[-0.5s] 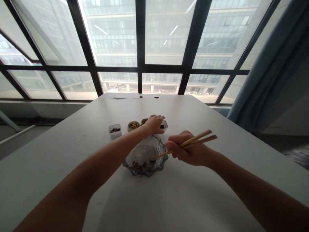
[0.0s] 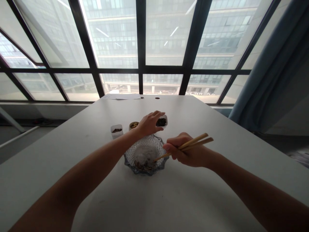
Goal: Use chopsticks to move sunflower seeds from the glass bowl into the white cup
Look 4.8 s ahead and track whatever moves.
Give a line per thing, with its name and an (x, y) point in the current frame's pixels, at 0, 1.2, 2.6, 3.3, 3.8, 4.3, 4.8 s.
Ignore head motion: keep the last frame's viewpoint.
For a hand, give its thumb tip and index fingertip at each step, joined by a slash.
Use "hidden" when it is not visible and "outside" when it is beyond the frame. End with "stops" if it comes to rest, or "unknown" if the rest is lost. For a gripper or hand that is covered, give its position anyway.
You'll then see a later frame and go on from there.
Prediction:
pair of wooden chopsticks: (184, 148) (178, 163) (174, 149) (167, 153) (171, 139) (169, 137) (160, 126)
white square cup of dark seeds: (162, 122) (162, 125) (157, 130) stops
left hand: (163, 129)/(166, 114) (164, 133)/(165, 118) (164, 134)/(164, 123) (132, 146)/(135, 137) (124, 139)/(125, 132) (124, 138)/(118, 124) (124, 138)/(119, 124)
right hand: (163, 148)/(177, 158) (156, 162)/(173, 167) (157, 148)/(164, 158) (154, 148)/(157, 160) (169, 129)/(166, 139) (158, 127)/(156, 135) (147, 118)/(149, 129)

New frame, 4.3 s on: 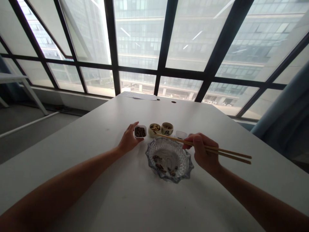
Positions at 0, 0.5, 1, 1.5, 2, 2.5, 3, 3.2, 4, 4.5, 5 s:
pair of wooden chopsticks: (203, 147) (194, 134) (194, 151) (187, 134) (204, 146) (189, 145) (188, 144) (187, 144) (182, 145) (189, 146) (202, 139)
left hand: (142, 138)/(138, 123) (143, 138)/(139, 123) (142, 137)/(138, 122) (143, 137)/(141, 124) (144, 137)/(140, 123) (143, 137)/(139, 124) (143, 137)/(139, 124) (143, 137)/(139, 124) (146, 140)/(144, 126) (144, 137)/(139, 123) (146, 132)/(141, 120)
right hand: (193, 135)/(184, 142) (182, 124)/(177, 134) (180, 144)/(181, 155) (178, 123)/(172, 134) (190, 136)/(195, 151) (177, 137)/(178, 148) (176, 135)/(177, 147) (175, 136)/(176, 147) (174, 139)/(171, 143) (176, 140)/(176, 149) (190, 129)/(186, 140)

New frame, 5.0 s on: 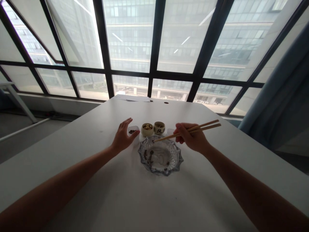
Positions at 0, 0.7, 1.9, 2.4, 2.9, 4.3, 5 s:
pair of wooden chopsticks: (187, 132) (219, 116) (198, 124) (201, 124) (209, 125) (180, 166) (183, 164)
left hand: (138, 131)/(134, 120) (173, 139)/(178, 123) (151, 141)/(149, 132) (146, 146)/(146, 139) stops
right hand: (175, 124)/(175, 135) (209, 104)/(203, 118) (186, 119)/(191, 129) (191, 116)/(192, 128) (198, 115)/(196, 126) (165, 156)/(169, 166) (172, 155)/(173, 164)

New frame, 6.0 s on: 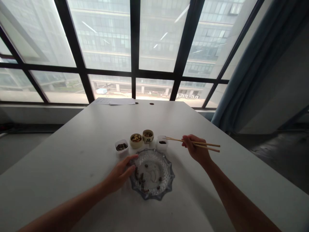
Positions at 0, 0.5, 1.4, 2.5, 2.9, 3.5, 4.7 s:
pair of wooden chopsticks: (192, 142) (179, 161) (174, 167) (186, 157) (171, 169) (170, 170) (177, 169)
left hand: (135, 165)/(137, 157) (133, 168)/(136, 159) (133, 170)/(137, 159) (135, 188)/(137, 163) (135, 199)/(133, 171) stops
right hand: (183, 136)/(183, 144) (165, 159)/(170, 169) (161, 163)/(164, 171) (177, 148)/(177, 158) (159, 165)/(162, 173) (159, 167)/(160, 174) (163, 166)/(167, 176)

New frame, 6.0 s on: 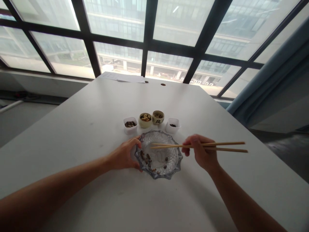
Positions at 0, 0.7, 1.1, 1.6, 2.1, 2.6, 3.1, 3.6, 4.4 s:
pair of wooden chopsticks: (199, 146) (186, 149) (191, 142) (173, 132) (200, 153) (193, 167) (189, 134) (188, 154) (181, 151)
left hand: (141, 170)/(139, 149) (143, 172)/(141, 147) (130, 132)/(126, 121) (131, 133)/(128, 120) (132, 132)/(126, 119) (132, 132)/(126, 119) (133, 134)/(129, 120) stops
right hand: (192, 135)/(184, 145) (176, 140)/(172, 149) (188, 131)/(180, 139) (161, 124)/(158, 129) (183, 141)/(179, 153) (172, 158)/(177, 172) (181, 123)/(171, 130) (174, 145)/(172, 157) (167, 145)/(167, 156)

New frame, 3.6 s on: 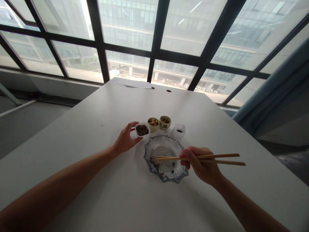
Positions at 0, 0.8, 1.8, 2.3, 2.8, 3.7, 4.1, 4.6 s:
pair of wooden chopsticks: (198, 159) (190, 156) (212, 142) (224, 151) (217, 157) (218, 139) (223, 141) (216, 157)
right hand: (184, 149)/(181, 161) (176, 150)/(176, 160) (204, 134)/(201, 140) (204, 142)/(203, 155) (196, 153)/(203, 166) (208, 130)/(205, 137) (209, 130)/(205, 138) (197, 156)/(203, 168)

